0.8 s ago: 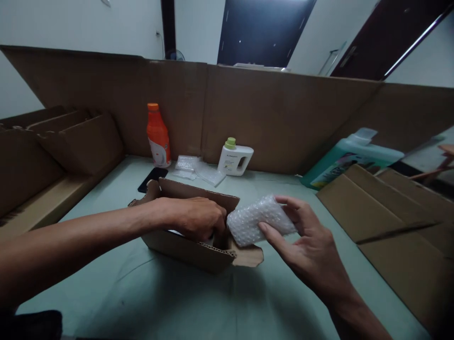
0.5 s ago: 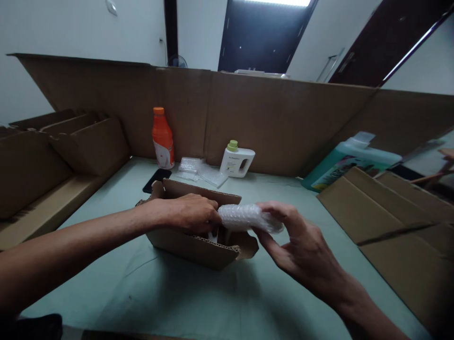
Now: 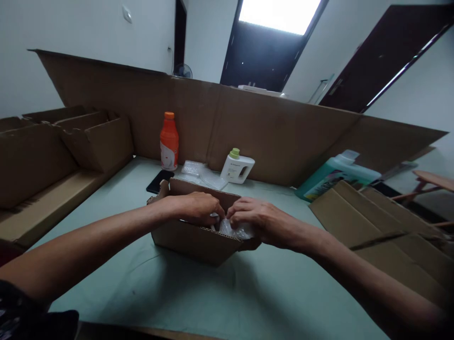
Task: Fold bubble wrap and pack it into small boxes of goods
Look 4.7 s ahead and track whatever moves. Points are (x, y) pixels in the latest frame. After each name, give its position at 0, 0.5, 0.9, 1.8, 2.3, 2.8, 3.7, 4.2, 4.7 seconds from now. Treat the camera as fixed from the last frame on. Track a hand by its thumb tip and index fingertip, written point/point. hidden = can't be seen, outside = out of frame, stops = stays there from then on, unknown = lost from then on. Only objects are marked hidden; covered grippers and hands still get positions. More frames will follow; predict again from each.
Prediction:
folded bubble wrap: (238, 229) (229, 225) (229, 223) (200, 217) (170, 193) hidden hidden hidden hidden
open cardboard box with white product: (199, 234) (199, 233) (206, 229) (164, 231) (145, 210) (36, 169) (51, 170) stops
left hand: (214, 221)/(223, 225) (215, 219)/(220, 214) (201, 206)/(214, 199) (128, 254)/(124, 239) (110, 247)/(104, 234) (27, 209)/outside (167, 231)/(172, 219) (183, 253)/(188, 238) (190, 253)/(191, 231)
right hand: (239, 231)/(231, 233) (236, 240)/(234, 241) (267, 228)/(252, 222) (193, 246)/(194, 231) (170, 223)/(174, 219) (84, 177)/(90, 160) (182, 250)/(177, 236) (401, 249)/(416, 244) unknown

